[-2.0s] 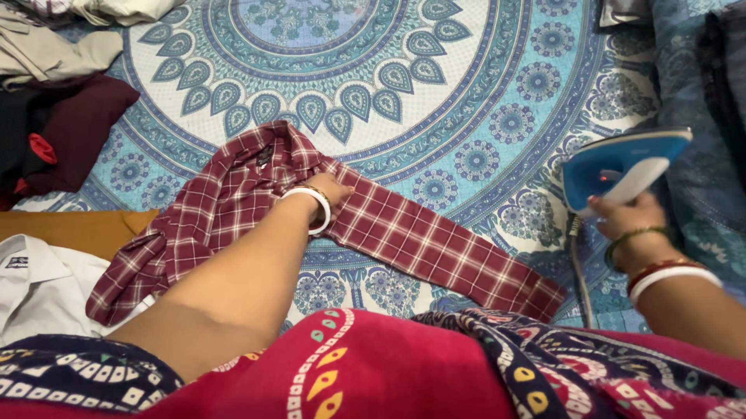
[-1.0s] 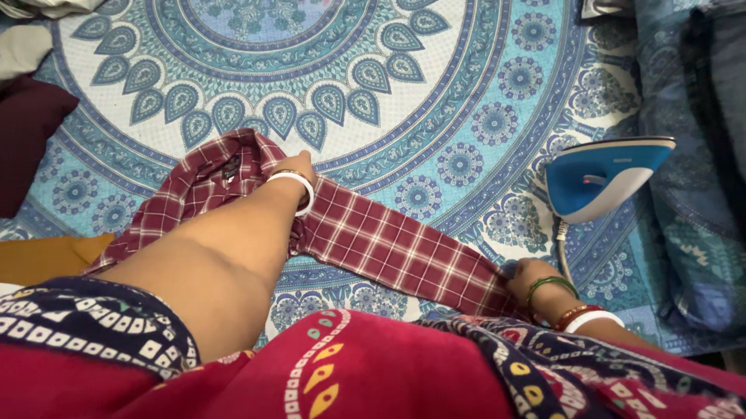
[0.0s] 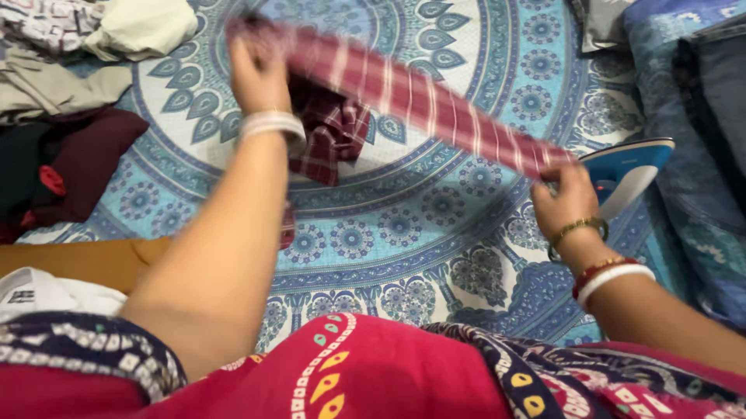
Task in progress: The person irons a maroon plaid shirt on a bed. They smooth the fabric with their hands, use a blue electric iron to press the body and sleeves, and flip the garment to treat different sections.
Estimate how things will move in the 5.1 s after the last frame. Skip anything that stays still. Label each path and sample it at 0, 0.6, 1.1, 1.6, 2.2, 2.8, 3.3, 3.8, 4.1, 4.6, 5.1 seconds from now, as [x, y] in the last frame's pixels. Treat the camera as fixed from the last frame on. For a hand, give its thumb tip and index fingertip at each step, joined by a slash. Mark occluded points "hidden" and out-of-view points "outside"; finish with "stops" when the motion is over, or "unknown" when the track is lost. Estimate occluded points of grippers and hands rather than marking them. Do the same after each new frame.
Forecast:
maroon plaid shirt: [326, 99] [308, 175] [313, 172] [307, 181] [292, 183] [290, 185] [307, 177] [314, 170] [311, 175] [298, 191] [287, 209]
blue and white electric iron: [624, 172] [624, 172] [592, 172] [539, 175] [464, 253] [372, 253] [313, 250] [316, 253] [353, 250] [313, 254] [283, 260]
left hand: [279, 48]/[258, 40] [287, 281]/[287, 268] [307, 259]/[291, 255] [365, 279]/[344, 240] [320, 291]/[303, 238] [310, 290]/[306, 249] [311, 287]/[303, 256] [324, 218]/[300, 201] [319, 224]/[304, 211] [226, 243]/[220, 229] [221, 293]/[202, 269]
right hand: [536, 185]/[544, 177] [515, 260]/[526, 257] [564, 206]/[591, 210] [536, 178]/[543, 177] [459, 267]/[469, 253] [395, 250]/[406, 236] [364, 245]/[375, 231] [387, 258]/[400, 241] [437, 255]/[450, 237] [377, 250]/[391, 234] [351, 254]/[365, 236]

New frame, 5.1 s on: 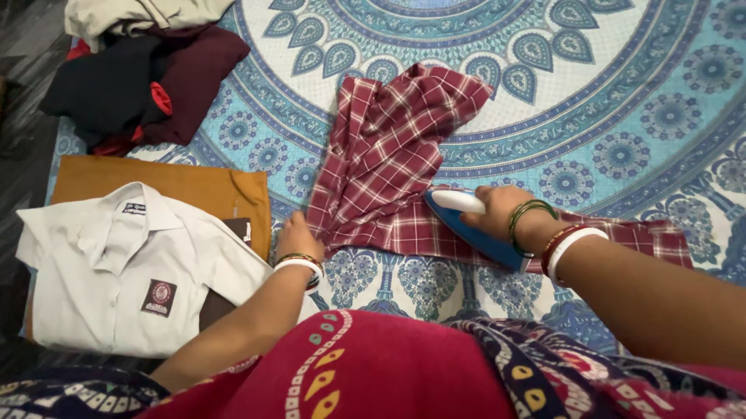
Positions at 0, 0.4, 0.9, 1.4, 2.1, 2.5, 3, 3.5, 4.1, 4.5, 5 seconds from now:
maroon plaid shirt: [390, 163] [374, 166] [382, 167] [381, 166] [385, 165] [380, 162] [389, 157] [383, 166] [389, 162] [390, 159] [396, 156]
blue and white electric iron: [469, 221] [488, 253] [538, 250] [517, 226] [467, 236] [442, 244] [441, 261] [613, 258] [619, 241] [532, 257] [533, 238]
left hand: [319, 240]/[302, 215] [382, 245]/[387, 228] [375, 250]/[382, 243] [387, 254]/[395, 250] [393, 254]/[376, 228] [374, 238]/[373, 223] [403, 208]/[404, 198] [428, 254]/[432, 221] [435, 259]/[436, 220] [429, 239]/[431, 219] [422, 239]/[424, 226]
right hand: [465, 221]/[479, 203] [485, 247]/[504, 232] [528, 231]/[553, 233] [504, 202]/[532, 208] [460, 228]/[481, 217] [435, 243]/[455, 229] [439, 265]/[457, 244] [610, 238]/[636, 245] [610, 224]/[633, 226] [524, 252]/[536, 238] [528, 232]/[542, 214]

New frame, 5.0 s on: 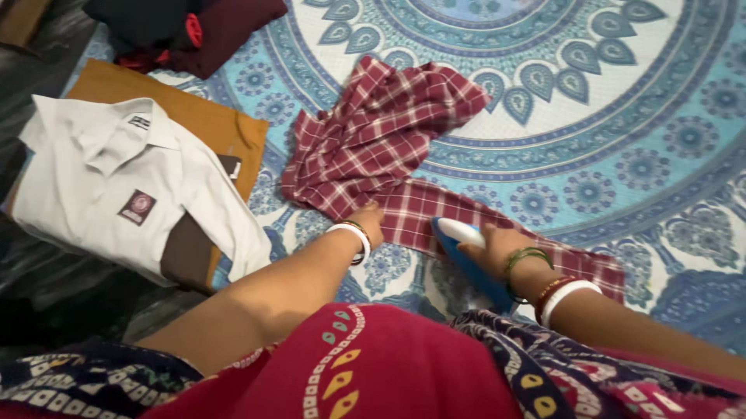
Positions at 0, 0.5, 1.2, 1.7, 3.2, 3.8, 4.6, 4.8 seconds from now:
maroon plaid shirt: [373, 145] [371, 148] [372, 153] [372, 159] [391, 153] [386, 151] [367, 170] [373, 170]
blue and white electric iron: [469, 254] [617, 314] [617, 313] [614, 301] [404, 221] [401, 236] [384, 253] [400, 238]
left hand: [375, 231]/[382, 219] [402, 240]/[391, 222] [464, 263]/[458, 225] [433, 252]/[429, 225] [349, 153]/[341, 128] [333, 127]/[325, 118] [275, 144]/[270, 155] [265, 146]/[264, 166]
right hand: [464, 246]/[485, 235] [615, 308]/[644, 319] [621, 301]/[643, 315] [610, 286]/[629, 288] [399, 226]/[416, 219] [398, 242]/[423, 244] [384, 258]/[406, 255] [398, 234]/[424, 237]

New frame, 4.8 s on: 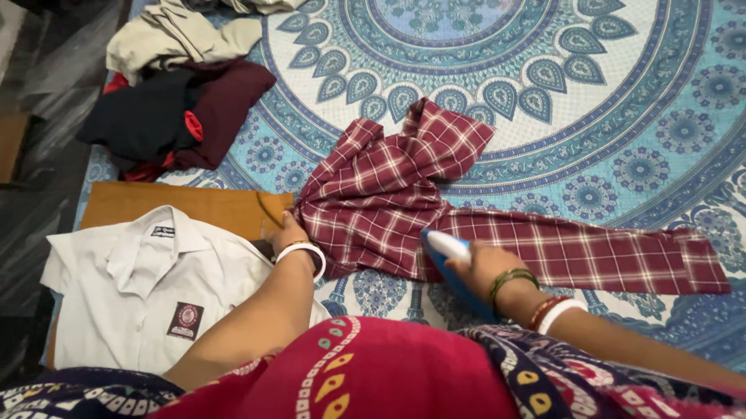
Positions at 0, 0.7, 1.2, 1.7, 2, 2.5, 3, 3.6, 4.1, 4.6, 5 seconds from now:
maroon plaid shirt: [396, 204] [393, 193] [415, 185] [470, 193] [476, 205] [470, 201] [478, 192] outside [669, 172] [619, 202] [600, 163]
blue and white electric iron: [457, 265] [613, 276] [705, 306] [714, 272] [735, 262] outside outside outside stops
left hand: [287, 210]/[290, 228] [329, 222]/[326, 237] [371, 185]/[374, 185] [465, 176]/[466, 175] [468, 174]/[457, 163] [428, 154]/[428, 148] [431, 106]/[430, 108] unknown
right hand: [451, 261]/[474, 256] [609, 251]/[634, 264] [709, 278]/[737, 303] [710, 250]/[735, 260] [731, 232]/outside outside outside outside outside unknown

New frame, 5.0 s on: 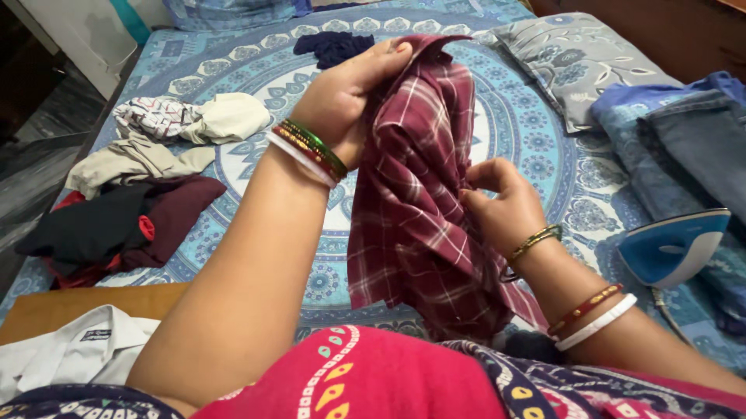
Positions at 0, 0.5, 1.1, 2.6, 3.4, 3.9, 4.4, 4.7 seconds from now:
maroon plaid shirt: [420, 198] [408, 214] [406, 207] [403, 318] [346, 150] [330, 218] [338, 216] [345, 202]
left hand: [399, 48]/[427, 39] [379, 91]/[396, 90] [346, 72]/[352, 66] [329, 317]/[329, 324] [295, 186]/[288, 187] [320, 294]/[309, 280] [341, 285]/[329, 278] [333, 241]/[330, 244]
right hand: [462, 192]/[472, 176] [472, 177]/[471, 173] [477, 216]/[476, 198] [521, 323]/[529, 327] [551, 234]/[547, 230] [554, 326]/[564, 323] [543, 304]/[550, 303] [573, 251]/[573, 248]

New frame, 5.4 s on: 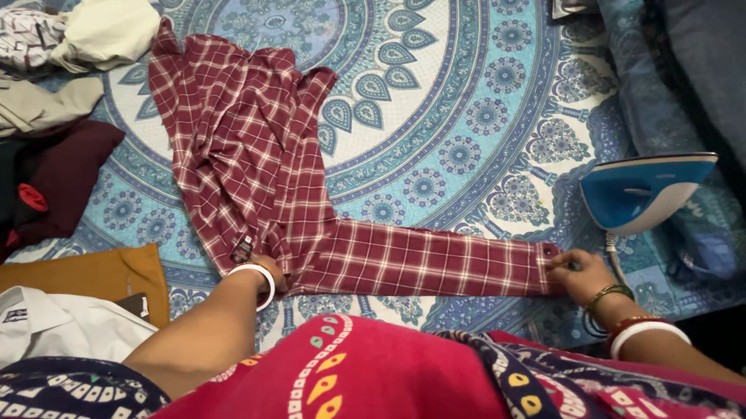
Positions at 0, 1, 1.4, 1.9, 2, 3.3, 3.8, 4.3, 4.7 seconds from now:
maroon plaid shirt: [259, 175] [271, 184] [268, 182] [275, 181] [275, 182] [275, 177] [272, 186] [275, 190] [275, 196]
blue and white electric iron: [641, 192] [641, 192] [641, 192] [641, 192] [641, 192] [641, 192] [641, 192] [645, 205] [596, 216]
left hand: [284, 289]/[271, 276] [320, 270]/[313, 263] [426, 245]/[425, 244] [432, 249]/[431, 243] [432, 247]/[431, 243] [356, 238]/[357, 226] [421, 272]/[408, 254] [355, 297]/[327, 262] [332, 317]/[314, 282]
right hand: [554, 273]/[555, 266] [566, 297]/[573, 277] [563, 299]/[571, 277] [573, 299]/[573, 277] [575, 300]/[573, 277] [570, 289]/[569, 264] [568, 276]/[571, 258] [605, 238]/[615, 229] [579, 212]/[591, 205]

